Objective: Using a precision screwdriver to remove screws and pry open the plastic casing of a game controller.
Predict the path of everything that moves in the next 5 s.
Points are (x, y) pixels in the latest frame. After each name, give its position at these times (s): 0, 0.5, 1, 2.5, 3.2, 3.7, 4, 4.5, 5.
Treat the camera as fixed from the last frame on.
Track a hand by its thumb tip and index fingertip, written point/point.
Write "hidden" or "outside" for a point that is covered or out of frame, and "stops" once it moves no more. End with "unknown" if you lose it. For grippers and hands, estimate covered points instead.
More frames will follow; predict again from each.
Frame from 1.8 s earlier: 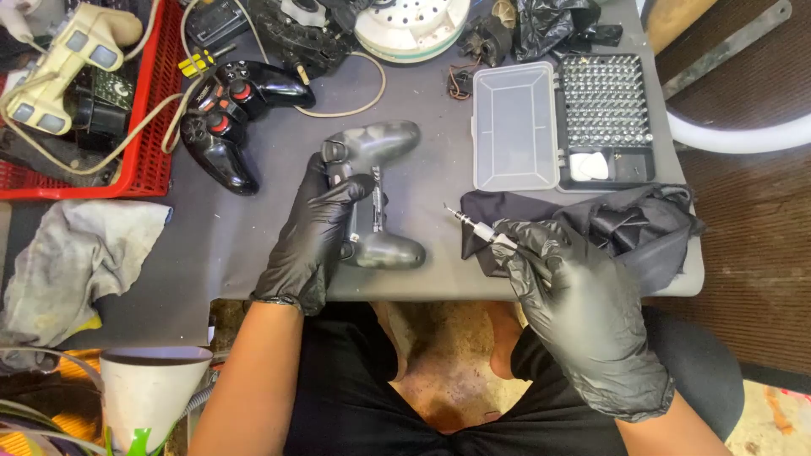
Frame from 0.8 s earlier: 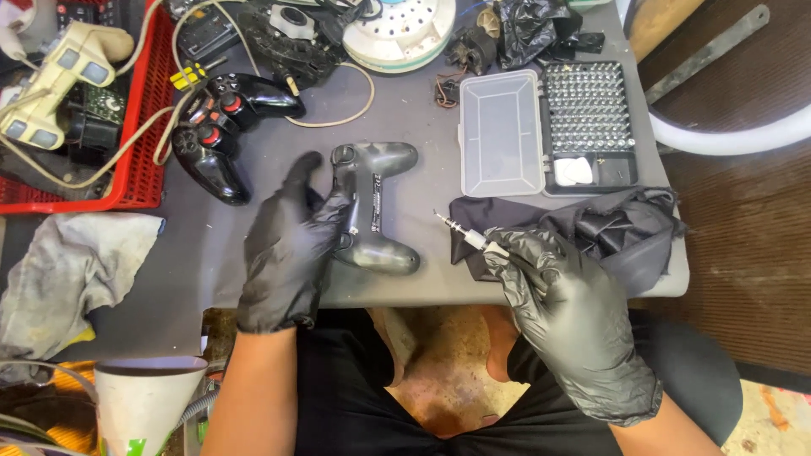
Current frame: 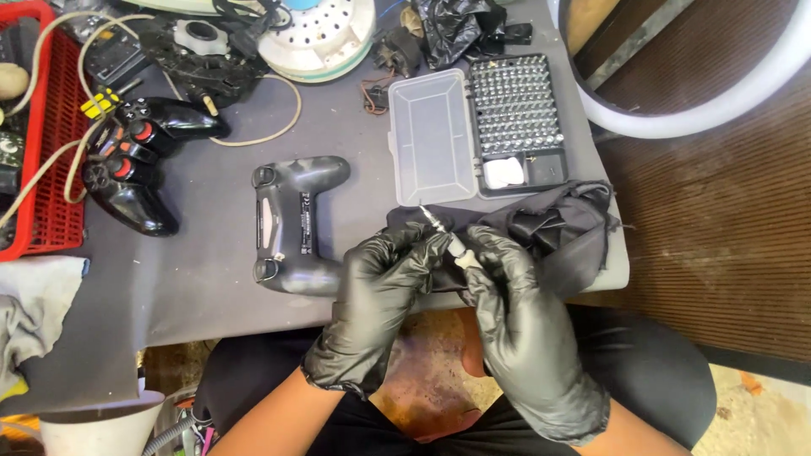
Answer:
precision screwdriver: (466, 258) (452, 260) (456, 271) (449, 277) (447, 274) (427, 263) (384, 247) (341, 269) (324, 287)
left hand: (436, 246)/(439, 229) (434, 220)/(448, 221) (448, 247)/(456, 228) (436, 247)/(444, 233) (433, 248)/(438, 220) (400, 213)/(452, 235) (421, 242)/(413, 217) (374, 260)/(374, 243) (350, 267)/(351, 270)
right hand: (491, 285)/(489, 234) (486, 264)/(489, 219) (469, 223)/(460, 201) (571, 164)/(573, 155) (592, 157)/(591, 175) (534, 174)/(511, 179) (463, 235)/(459, 187) (395, 254)/(378, 231) (392, 281)/(395, 254)

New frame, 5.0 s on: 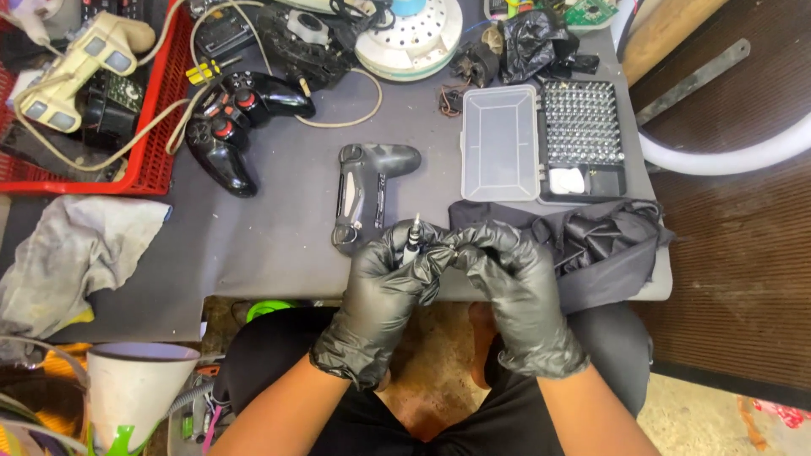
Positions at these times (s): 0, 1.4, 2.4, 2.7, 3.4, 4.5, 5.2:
precision screwdriver: (411, 252) (416, 299) (411, 305) (412, 303) (424, 274) stops
left hand: (438, 237)/(437, 240) (410, 299)/(424, 300) (392, 290)/(410, 269) (401, 298)/(404, 271) (387, 288)/(368, 265) (367, 249)/(391, 264) (404, 301)/(404, 289)
right hand: (460, 262)/(467, 237) (454, 276)/(449, 265) (449, 287)/(438, 272) (436, 289)/(437, 274) (443, 264)/(437, 259) (439, 266)/(438, 252) (427, 268)/(430, 261)

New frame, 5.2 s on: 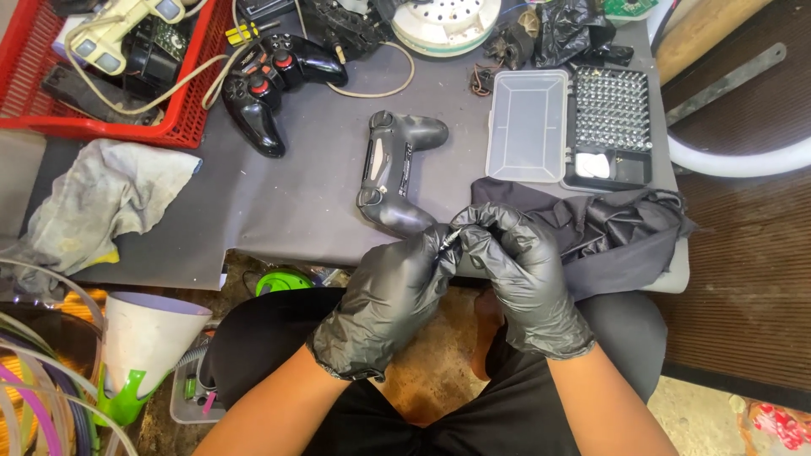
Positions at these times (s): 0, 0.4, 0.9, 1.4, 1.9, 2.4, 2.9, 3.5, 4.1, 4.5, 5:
matte black game controller: (395, 170) (395, 170) (395, 170) (395, 170) (395, 170) (395, 170) (395, 170) (395, 170) (403, 149) (395, 136) (398, 145)
precision screwdriver: (445, 243) (446, 241) (449, 241) (448, 240) (441, 238) (419, 232) (438, 197) (479, 189) (470, 188) (465, 193) (463, 201)
left hand: (418, 275)/(418, 263) (424, 269)/(423, 254) (421, 247)/(430, 265) (423, 273)/(423, 255) (433, 255)/(433, 241) (432, 164)/(450, 174) (434, 160)/(448, 157) (369, 170)/(366, 135) (426, 159)/(401, 142) (432, 174)/(415, 145) (438, 183)/(425, 124)
right hand: (454, 229)/(457, 222) (460, 224)/(465, 199) (467, 232)/(464, 228) (450, 230)/(454, 220) (468, 221)/(465, 229) (455, 241)/(470, 221) (460, 240)/(461, 202) (494, 226)/(496, 202) (481, 217)/(481, 191) (482, 223)/(485, 192) (478, 232)/(481, 194)

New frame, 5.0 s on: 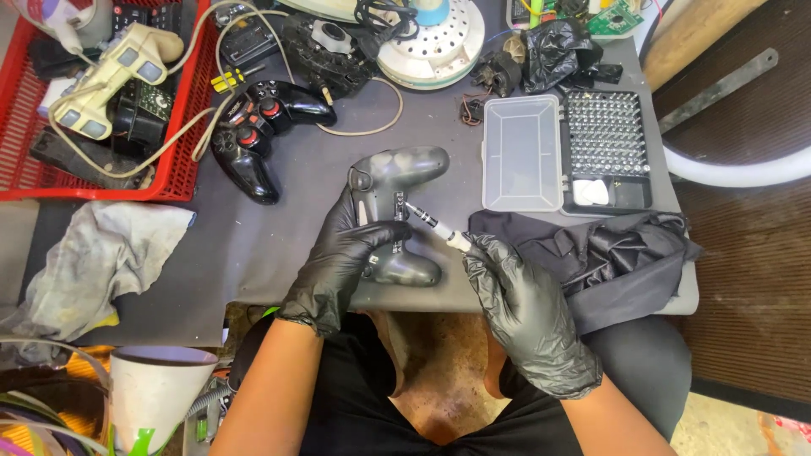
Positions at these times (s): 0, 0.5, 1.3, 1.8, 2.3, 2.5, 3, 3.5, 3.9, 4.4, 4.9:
matte black game controller: (387, 210) (378, 208) (374, 214) (378, 217) (382, 223) (384, 223) (389, 231) (390, 242) (399, 244) stops
precision screwdriver: (459, 242) (457, 263) (454, 268) (458, 269) (464, 272) (465, 273) (469, 280) (466, 284) (474, 282) stops
left hand: (431, 230)/(414, 170) (397, 232)/(378, 159) (391, 250)/(368, 156) (393, 257)/(371, 162) (391, 246)/(374, 163) (392, 239)/(370, 165) (388, 233)/(379, 167) (388, 244)/(378, 176) (390, 262)/(388, 177) stops
right hand: (477, 274)/(477, 233) (482, 293)/(486, 263) (476, 292)/(481, 268) (477, 293)/(485, 270) (484, 292)/(485, 267) (485, 296)/(490, 271) (485, 305)/(494, 272) (485, 296)/(484, 279) (482, 300)/(485, 275) (482, 294)/(479, 280) (477, 301)/(479, 278)

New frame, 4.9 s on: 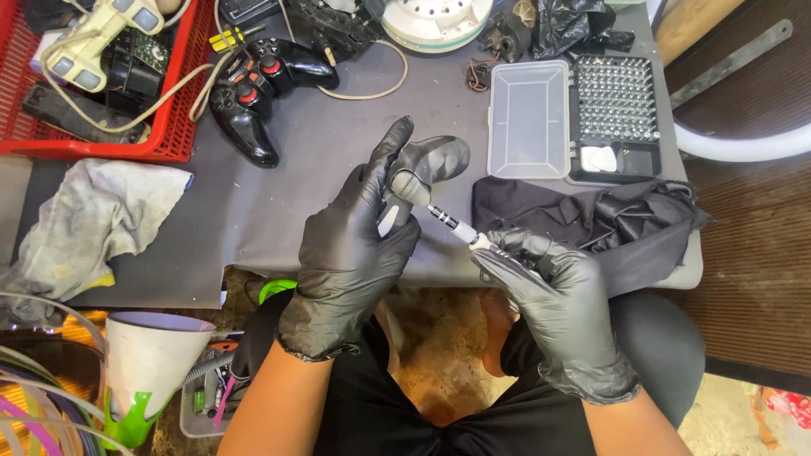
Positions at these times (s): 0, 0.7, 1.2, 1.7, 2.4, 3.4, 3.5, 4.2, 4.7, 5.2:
left hand: (398, 221)/(399, 129) (399, 222)/(402, 128) (400, 224)/(404, 132) (406, 226)/(404, 131) (408, 225)/(405, 129) (411, 228)/(417, 134) (408, 229)/(409, 135) (409, 226)/(407, 131) (408, 221)/(408, 128) (420, 208)/(401, 122)
right hand: (482, 261)/(485, 239) (484, 258)/(487, 229) (504, 254)/(489, 245) (493, 254)/(481, 251) (474, 266)/(476, 233) (498, 251)/(476, 257) (488, 266)/(478, 234) (480, 268)/(484, 241) (502, 260)/(473, 248) (488, 260)/(500, 224)

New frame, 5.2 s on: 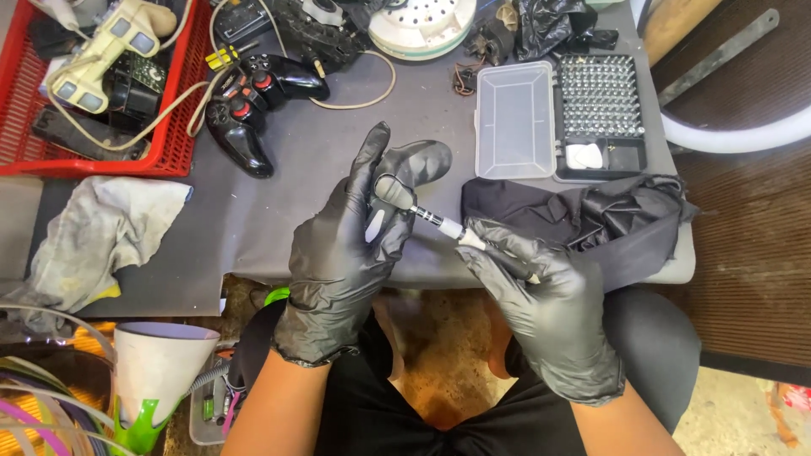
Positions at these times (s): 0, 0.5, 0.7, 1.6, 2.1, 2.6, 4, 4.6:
matte black game controller: (398, 187) (397, 183) (395, 182) (401, 183) (396, 178) (390, 177) (383, 170) (381, 170)
precision screwdriver: (470, 238) (457, 244) (463, 240) (466, 244) (466, 235) (462, 232) (454, 227) (452, 225)
left hand: (400, 217)/(375, 135) (398, 215)/(367, 141) (396, 212)/(368, 144) (400, 214)/(379, 138) (405, 203)/(373, 135) (398, 204)/(366, 136) (391, 198)/(356, 131) (389, 201)/(355, 132)
right hand: (468, 265)/(479, 230) (462, 255)/(453, 233) (459, 261)/(469, 234) (475, 264)/(494, 240) (457, 252)/(474, 226) (451, 247)/(467, 225) (448, 236)/(477, 214) (459, 248)/(466, 226)

